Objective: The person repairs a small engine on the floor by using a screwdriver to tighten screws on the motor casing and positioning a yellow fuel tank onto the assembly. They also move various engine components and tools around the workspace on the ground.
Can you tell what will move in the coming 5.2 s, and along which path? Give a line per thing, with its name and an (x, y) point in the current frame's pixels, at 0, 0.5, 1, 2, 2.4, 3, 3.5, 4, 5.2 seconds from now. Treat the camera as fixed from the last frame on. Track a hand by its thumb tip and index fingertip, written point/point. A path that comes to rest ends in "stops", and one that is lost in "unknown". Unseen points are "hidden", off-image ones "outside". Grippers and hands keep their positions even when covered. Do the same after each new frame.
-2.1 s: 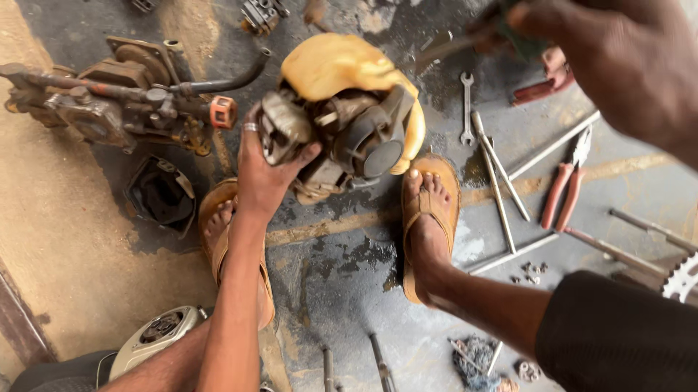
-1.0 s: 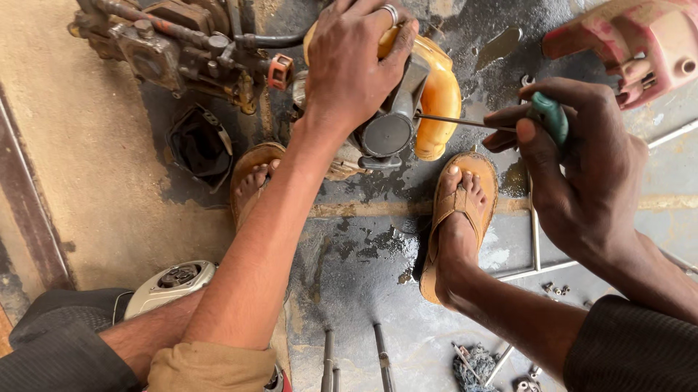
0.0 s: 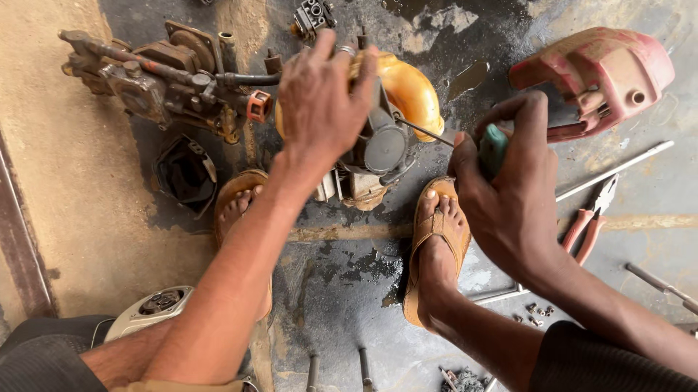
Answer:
small engine with yellow fuel tank: (371, 128) (374, 130) (377, 117) (376, 111) (364, 116) (361, 108) (356, 102) (371, 131) (376, 118)
green T-handle screwdriver: (485, 148) (462, 149) (454, 124) hidden hidden hidden hidden hidden (450, 116)
left hand: (366, 56)/(351, 74) (395, 78)/(361, 53) (421, 177)/(370, 71) (411, 147)/(374, 49) (404, 124)/(359, 39) (403, 116)/(354, 70) (392, 116)/(350, 57) (386, 147)/(390, 69) (370, 160)/(388, 66)
right hand: (459, 139)/(488, 124) (462, 130)/(481, 149) (451, 112)/(466, 113) (445, 97)/(438, 105) (365, 83)/(349, 56) (336, 1)/outside (328, 16)/(305, 5) (378, 128)/(357, 90) (423, 124)/(445, 107)

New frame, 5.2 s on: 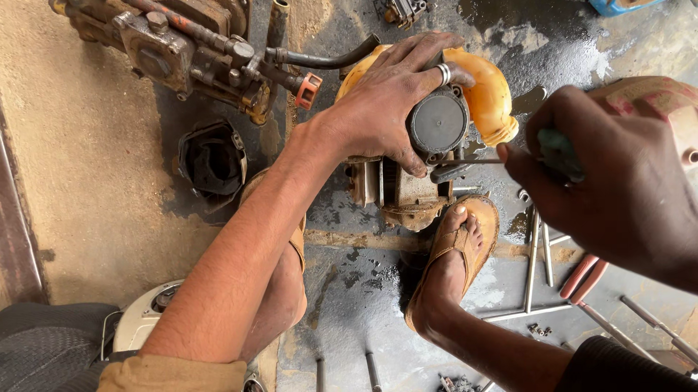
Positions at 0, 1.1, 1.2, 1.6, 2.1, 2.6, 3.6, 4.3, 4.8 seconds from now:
small engine with yellow fuel tank: (428, 133) (430, 134) (431, 133) (423, 133) (420, 129) (418, 141) (401, 215) (400, 204) (408, 223)
left hand: (413, 177)/(451, 79) (456, 168)/(442, 52) (454, 173)/(450, 49) (426, 174)/(459, 74) (436, 165)/(476, 77) (423, 180)/(460, 90) (398, 262)/(454, 180) (467, 187)/(460, 147) (460, 201)/(459, 157)
right hand: (505, 158)/(540, 146) (470, 139)/(482, 160) (472, 143)/(482, 164) (449, 167)/(473, 166) (470, 203)/(474, 179) (472, 225)/(503, 198) (436, 271)/(432, 278) (427, 278)/(425, 286) (440, 325)/(461, 311)

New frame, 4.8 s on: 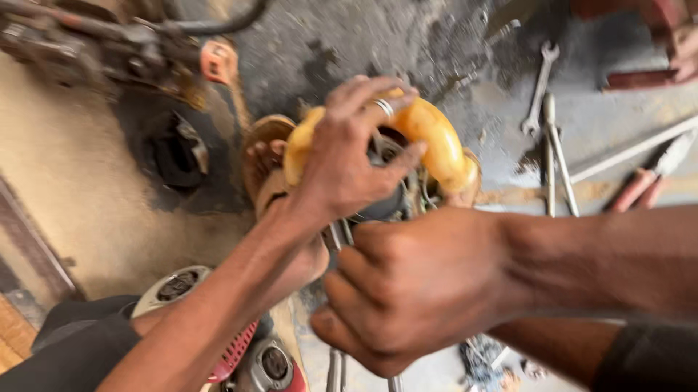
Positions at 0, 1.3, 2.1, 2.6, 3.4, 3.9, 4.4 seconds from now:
small engine with yellow fuel tank: (384, 185) (379, 186) (398, 236) stops
green T-handle screwdriver: hidden hidden (404, 280) (439, 254) (403, 250) (393, 239) (391, 228)
left hand: (417, 155)/(409, 100) (431, 142)/(435, 109) (422, 247)/(423, 242) (437, 263)/(438, 255) (438, 269)/(407, 242) (412, 265)/(401, 243) (404, 255)/(400, 242)
right hand: (363, 314)/(380, 299) (411, 349)/(331, 292) (440, 360)/(389, 367) unknown

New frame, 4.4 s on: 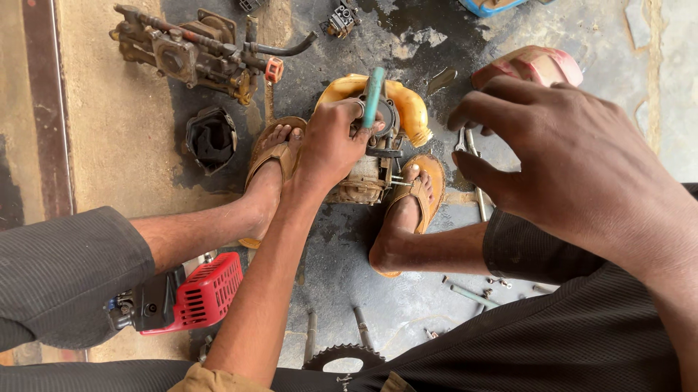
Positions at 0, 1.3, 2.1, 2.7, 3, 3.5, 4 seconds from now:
small engine with yellow fuel tank: (373, 142) (373, 142) (373, 142) (373, 123) stops
green T-handle screwdriver: (373, 100) (369, 119) (343, 63) (382, 41) (388, 40) (399, 46) (374, 47)
left hand: (381, 123)/(378, 114) (366, 136)/(375, 137) (376, 106)/(365, 109) (371, 65)/(374, 69) (364, 71)/(369, 74) (366, 74)/(370, 67) (398, 144)/(362, 77)
right hand: (459, 158)/(459, 114) (443, 192)/(439, 152) (449, 172)/(440, 121) (372, 49)/(390, 57) (373, 42)/(384, 53) (381, 45)/(387, 53) (384, 67)/(385, 53)

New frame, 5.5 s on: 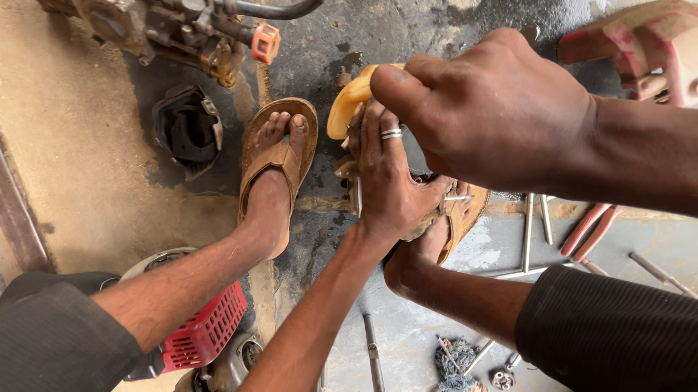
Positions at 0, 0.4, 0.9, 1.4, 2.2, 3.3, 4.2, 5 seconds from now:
small engine with yellow fuel tank: (412, 158) (419, 177) (414, 173) (405, 182) (403, 182) (400, 191) stops
green T-handle screwdriver: hidden hidden hidden hidden hidden (400, 144) (427, 144) (418, 138)
left hand: (456, 170)/(394, 98) (461, 159)/(389, 91) (441, 177)/(399, 82) (436, 189)/(399, 88) (436, 192)/(396, 85) (397, 131)/(408, 126) (419, 155)/(414, 132) (394, 143)/(415, 136)
right hand: (426, 117)/(395, 83) (388, 99)/(398, 74) (414, 94)/(430, 85) (448, 93)/(449, 82) (441, 104)/(406, 69) (381, 213)/(380, 166) (401, 177)/(458, 200) (434, 191)/(404, 149)

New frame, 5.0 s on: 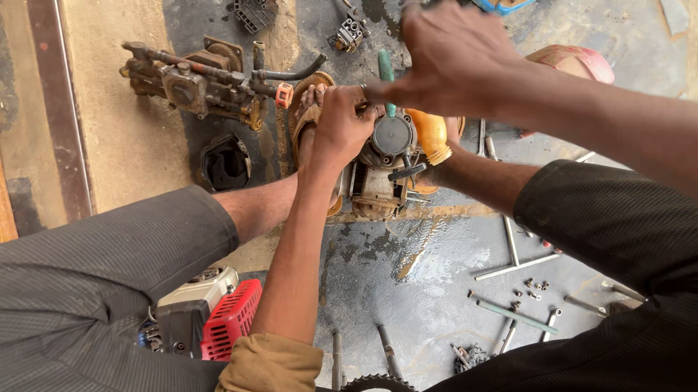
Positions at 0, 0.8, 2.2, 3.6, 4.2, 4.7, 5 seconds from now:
green T-handle screwdriver: (387, 83) hidden (385, 68) (379, 81) stops
left hand: (376, 107)/(387, 97) (383, 105)/(388, 99) (380, 95)/(387, 82) (385, 103)/(385, 93) (388, 105)/(386, 96) (383, 102)/(396, 93) (391, 104)/(384, 93)
right hand: (398, 91)/(378, 70) (370, 108)/(357, 90) (407, 75)/(392, 60) (547, 227)/(496, 159) (546, 235)/(506, 170) (547, 238)/(513, 176) (546, 238)/(513, 176)

